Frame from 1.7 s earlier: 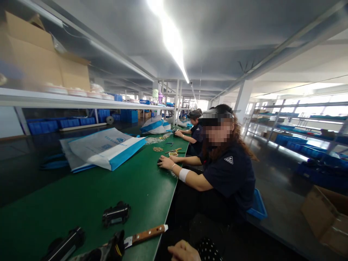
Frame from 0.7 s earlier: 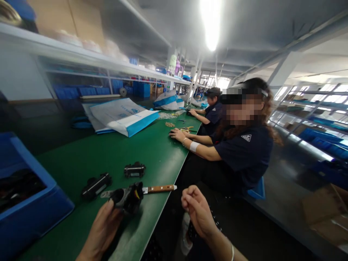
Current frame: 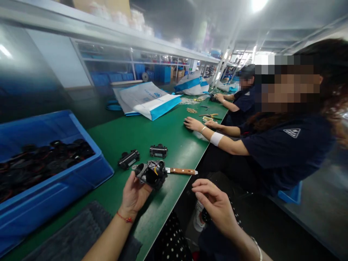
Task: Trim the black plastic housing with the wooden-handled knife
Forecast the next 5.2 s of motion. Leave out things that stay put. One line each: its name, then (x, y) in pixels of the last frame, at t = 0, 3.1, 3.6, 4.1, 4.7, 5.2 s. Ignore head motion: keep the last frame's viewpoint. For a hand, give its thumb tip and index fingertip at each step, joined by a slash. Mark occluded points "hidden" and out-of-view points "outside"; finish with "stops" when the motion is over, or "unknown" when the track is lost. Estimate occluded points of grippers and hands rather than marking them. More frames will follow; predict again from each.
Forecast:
black plastic housing with yellow wire: (152, 174) hidden hidden (154, 175) (160, 178) (160, 180)
right hand: (197, 192)/(194, 190) (208, 114)/(206, 115) (212, 115)/(209, 113) (160, 176)/(155, 172) (160, 188)/(159, 191) (161, 191)/(158, 181)

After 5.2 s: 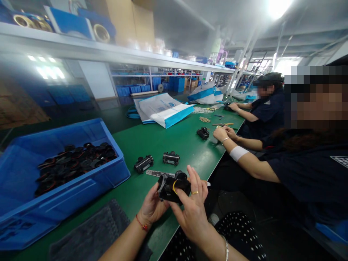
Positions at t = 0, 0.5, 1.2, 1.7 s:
black plastic housing with yellow wire: (173, 187) (169, 180) (156, 175) (157, 176)
left hand: (161, 182)/(171, 180) (158, 174)/(168, 172) (147, 172)/(159, 169) (148, 173)/(158, 168)
right hand: (174, 199)/(172, 188) (188, 192)/(191, 196) (192, 182)/(193, 188) (217, 188)/(215, 190)

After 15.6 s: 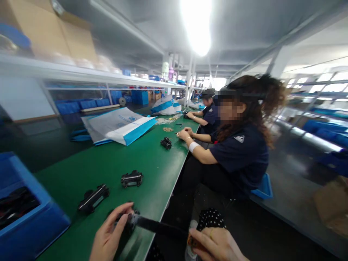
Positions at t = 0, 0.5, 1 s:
black plastic housing with yellow wire: (125, 227) (126, 222) (127, 217)
wooden-handled knife: (171, 231) (178, 226) (185, 221)

